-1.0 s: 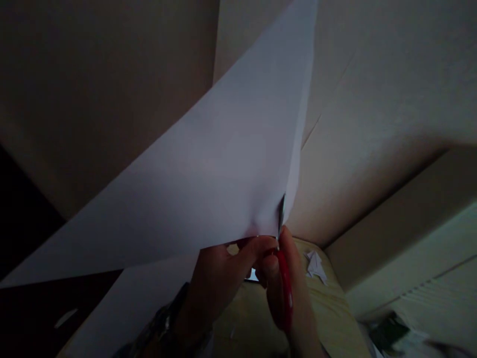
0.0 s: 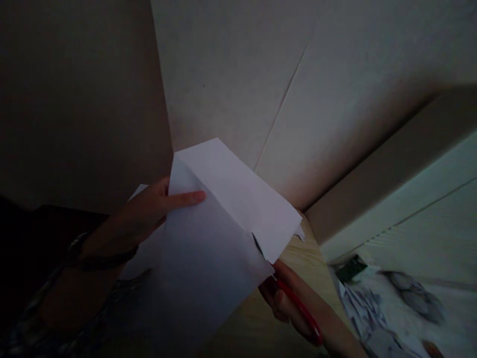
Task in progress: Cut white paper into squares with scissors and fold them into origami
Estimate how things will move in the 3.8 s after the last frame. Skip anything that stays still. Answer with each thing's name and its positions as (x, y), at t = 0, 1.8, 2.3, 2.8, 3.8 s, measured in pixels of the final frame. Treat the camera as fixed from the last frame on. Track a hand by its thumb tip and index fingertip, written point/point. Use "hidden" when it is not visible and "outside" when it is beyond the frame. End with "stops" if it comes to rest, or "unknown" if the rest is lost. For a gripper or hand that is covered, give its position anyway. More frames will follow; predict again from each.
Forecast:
red-handled scissors: (277, 280) (263, 296) (262, 298) (265, 290) (262, 287)
folded white paper sheet: (216, 234) (217, 256) (216, 257) (221, 258) (212, 266)
left hand: (206, 196)/(204, 190) (210, 232)/(211, 222) (210, 232)/(211, 223) (219, 239)/(213, 216) (217, 240)/(214, 215)
right hand: (275, 289)/(257, 283) (262, 299)/(244, 305) (262, 301)/(243, 309) (264, 288)/(254, 301) (259, 287)/(255, 310)

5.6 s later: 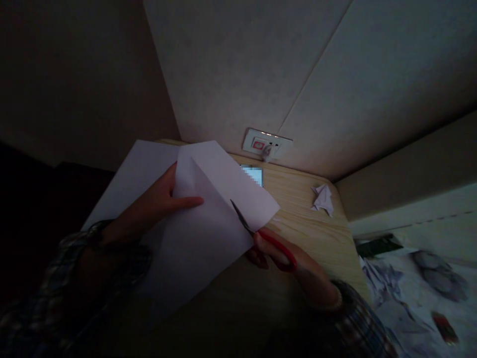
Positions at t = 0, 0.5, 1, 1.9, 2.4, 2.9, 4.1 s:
right hand: (254, 233)/(261, 260) (247, 240)/(257, 262) stops

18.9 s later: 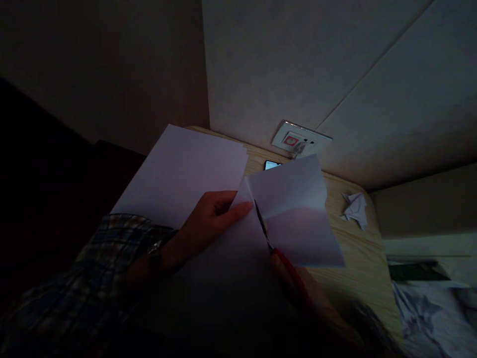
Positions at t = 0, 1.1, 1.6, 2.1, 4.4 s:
folded white paper sheet: (250, 244) (250, 245) (251, 245) (250, 254) (250, 262)
left hand: (255, 205)/(247, 221) (255, 207)/(249, 221) (247, 201)/(245, 221) (255, 210)/(241, 230) (257, 212)/(242, 233)

